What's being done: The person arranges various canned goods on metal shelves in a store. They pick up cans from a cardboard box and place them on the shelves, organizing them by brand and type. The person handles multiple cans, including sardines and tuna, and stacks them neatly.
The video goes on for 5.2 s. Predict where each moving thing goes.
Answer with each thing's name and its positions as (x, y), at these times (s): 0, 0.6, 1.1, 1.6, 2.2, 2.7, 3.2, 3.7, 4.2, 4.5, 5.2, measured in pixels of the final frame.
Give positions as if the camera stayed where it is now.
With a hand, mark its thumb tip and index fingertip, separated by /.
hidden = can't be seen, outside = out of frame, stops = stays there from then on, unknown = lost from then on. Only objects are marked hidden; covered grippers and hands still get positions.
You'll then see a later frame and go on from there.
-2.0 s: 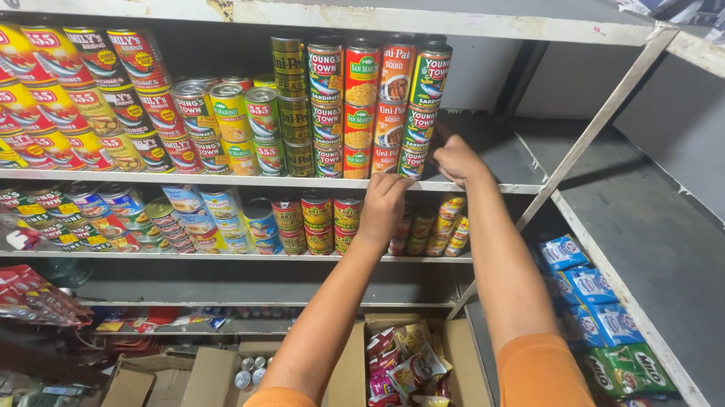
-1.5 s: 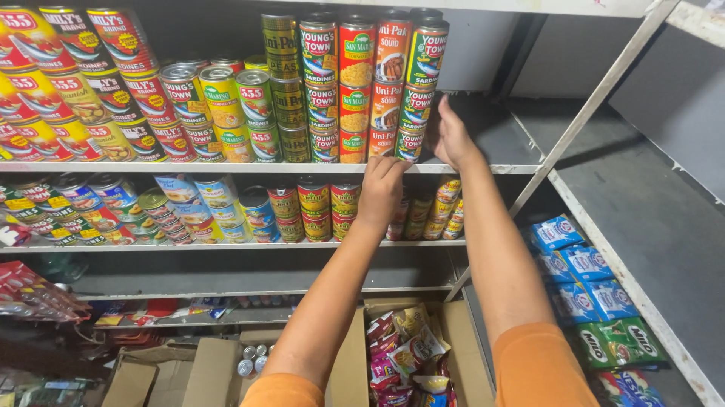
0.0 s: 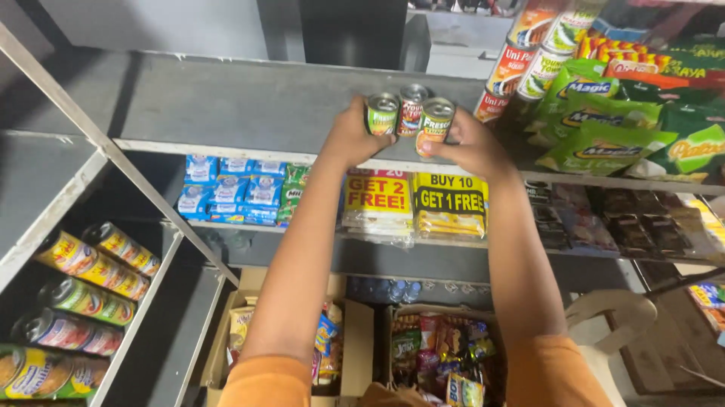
green Fresca can: (383, 115) (379, 112) (365, 102) (367, 112) (387, 111) stops
pair of white Young's Town mackerel cans: (558, 47) (558, 47) (558, 47) (558, 47) (558, 47) (558, 47) (558, 47) (558, 47) (554, 34) (559, 26) (561, 57)
left hand: (392, 138)/(371, 108) (394, 133)/(361, 97) (384, 127)/(344, 82) (384, 132)/(350, 81) (515, 90)/(521, 49) (386, 84)/(379, 61) (510, 115)/(509, 87) (510, 58)/(508, 37) (530, 60)/(536, 8) (535, 25)/(548, 2) (556, 77)/(551, 18)
right hand: (427, 149)/(427, 122) (423, 142)/(422, 114) (418, 136)/(432, 112) (454, 124)/(487, 92) (495, 101)/(547, 77) (500, 94)/(524, 82) (501, 91)/(526, 81) (498, 78)/(542, 67) (519, 61)/(541, 47) (514, 68)/(537, 48) (496, 111)/(531, 82)

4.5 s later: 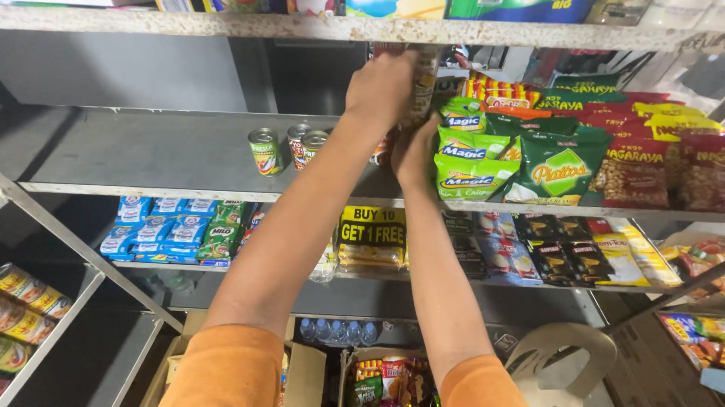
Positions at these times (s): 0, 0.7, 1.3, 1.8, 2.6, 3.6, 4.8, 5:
green Fresca can: (266, 151) (266, 151) (266, 151) (266, 151) (266, 151) (266, 151) (261, 173) (257, 172)
pair of white Young's Town mackerel cans: (423, 81) (371, 110) (304, 162) (242, 211) outside (243, 205) (248, 107) (249, 107)
dark olive Uni-Pak can: hidden hidden (397, 159) (401, 171) (179, 184) (138, 173) stops
left hand: (400, 82)/(409, 62) (382, 128)/(342, 77) (330, 177)/(293, 151) (268, 226)/(230, 202) (17, 357)/outside (259, 229)/(213, 208) (264, 174)/(252, 147) (262, 175)/(249, 149)
right hand: (405, 119)/(423, 101) (375, 159)/(398, 132) (391, 169)/(410, 142) (391, 180)/(413, 164) (176, 185)/(200, 160) (240, 219)/(238, 195) (243, 100)/(243, 91) (243, 101)/(245, 92)

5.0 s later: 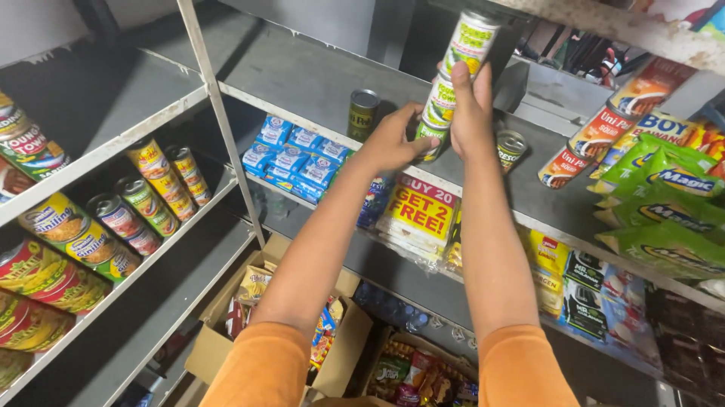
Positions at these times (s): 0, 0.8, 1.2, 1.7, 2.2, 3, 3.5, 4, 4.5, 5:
pair of white Young's Town mackerel cans: (458, 74) (460, 79) (454, 80) (454, 85) (455, 84) (451, 79) (448, 77) (451, 82) (358, 131) (263, 178)
left hand: (436, 145)/(430, 114) (431, 147)/(422, 113) (434, 160)/(419, 129) (436, 159)/(422, 129) (437, 157)/(424, 127) (450, 67)/(442, 33) (451, 70)/(452, 42) (449, 76)/(445, 48) (368, 98)/(367, 63) (247, 145)/(259, 123)
right hand: (460, 67)/(456, 56) (472, 79)/(452, 69) (467, 85)/(449, 75) (467, 86)/(454, 72) (471, 85)/(456, 73) (438, 93)/(447, 73) (425, 97)/(446, 79) (442, 103)/(446, 83) (363, 158)/(355, 133) (280, 197)/(263, 185)

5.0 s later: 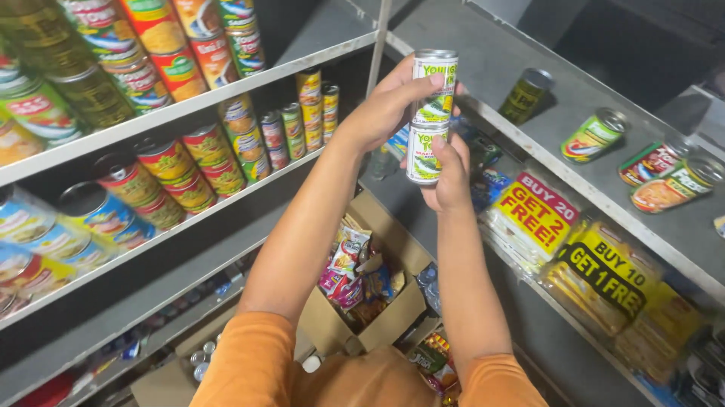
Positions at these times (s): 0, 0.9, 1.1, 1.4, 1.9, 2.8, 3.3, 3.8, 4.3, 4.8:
red Young's Town sardine can: (652, 162) (652, 162) (652, 162) (652, 162) (652, 162) (642, 146) (573, 136) (425, 160) (373, 152) (362, 141)
pair of white Young's Town mackerel cans: (431, 118) (451, 140) (490, 146) (530, 162) (563, 179) outside (707, 136) (485, 76) (412, 60) (377, 55)
left hand: (438, 81)/(449, 65) (467, 105)/(473, 84) (512, 115)/(516, 93) (562, 138)/(556, 108) (595, 159)/(605, 123) (632, 141)/(667, 118) (568, 152)/(589, 109) (443, 158)/(444, 134) (388, 141)/(388, 113) (378, 158)/(340, 106)
right hand: (440, 140)/(421, 126) (457, 158)/(445, 139) (496, 159)/(480, 144) (545, 177)/(516, 169) (567, 190)/(562, 166) outside (692, 156)/(699, 125) (491, 93)/(476, 73) (426, 72)/(389, 69) (391, 67)/(356, 68)

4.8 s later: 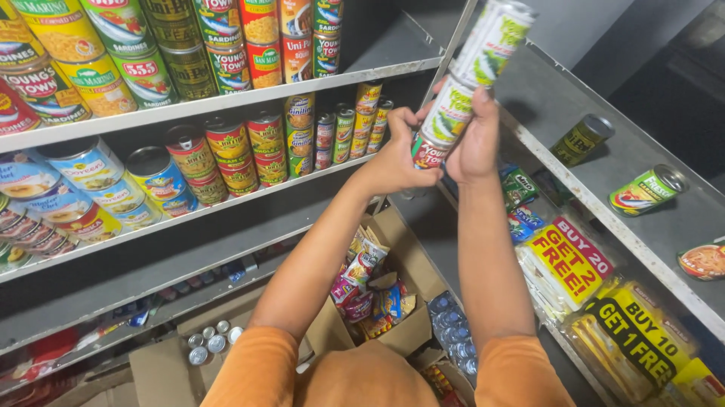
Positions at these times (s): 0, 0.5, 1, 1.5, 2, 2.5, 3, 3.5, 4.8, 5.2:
red Young's Town sardine can: (429, 153) (406, 151) (397, 151) (392, 184) (390, 168) (398, 159) (392, 173) (384, 173) (367, 180) (363, 175)
pair of white Young's Town mackerel cans: (472, 75) (436, 75) (429, 72) (433, 76) (432, 82) (452, 70) (432, 84) (412, 79) (400, 90) (392, 90)
left hand: (441, 172)/(414, 116) (418, 169)/(389, 116) (410, 167)/(373, 117) (380, 166)/(407, 166) (378, 166)/(397, 156) (400, 178)/(393, 137) (411, 186)/(389, 152) (385, 198)/(394, 155) (382, 174)/(375, 134) (381, 164)/(373, 141)
right hand: (485, 89)/(446, 83) (454, 92)/(421, 65) (424, 78)/(413, 59) (438, 78)/(412, 65) (438, 84)/(414, 68) (459, 74)/(433, 57) (441, 89)/(414, 69) (422, 87)/(388, 68) (411, 105)/(374, 77) (392, 97)/(372, 78)

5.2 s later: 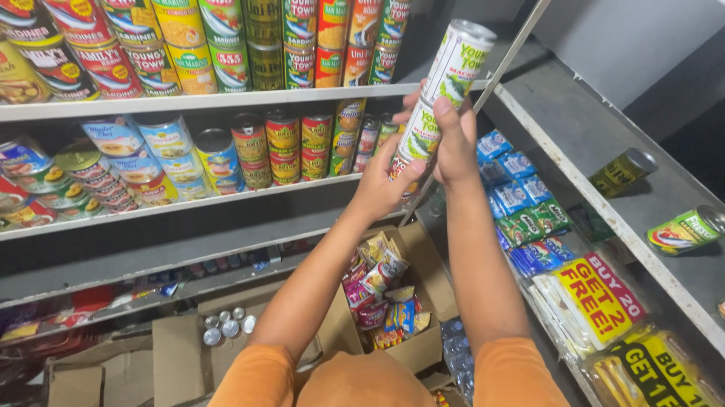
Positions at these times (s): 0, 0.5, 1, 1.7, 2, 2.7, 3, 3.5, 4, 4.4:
red Young's Town sardine can: (404, 172) (407, 162) (404, 167) (411, 168) (417, 159) (447, 70) (430, 47) (414, 41) (407, 40) (404, 37)
pair of white Young's Town mackerel cans: (443, 95) (443, 91) (441, 95) (449, 95) (452, 91) (488, 8) outside outside outside outside
left hand: (422, 164)/(417, 143) (426, 159)/(413, 134) (422, 164)/(416, 140) (431, 164)/(424, 145) (434, 155)/(417, 132) (444, 93)/(432, 60) (426, 99)/(423, 57) (423, 110)/(425, 62) (424, 104)/(420, 53) (433, 105)/(418, 53)
right hand: (443, 101)/(425, 83) (427, 94)/(436, 77) (436, 99)/(431, 80) (440, 98)/(439, 87) (456, 97)/(440, 87) (504, 0)/outside outside outside (414, 14)/(413, 1) (405, 49)/(407, 29)

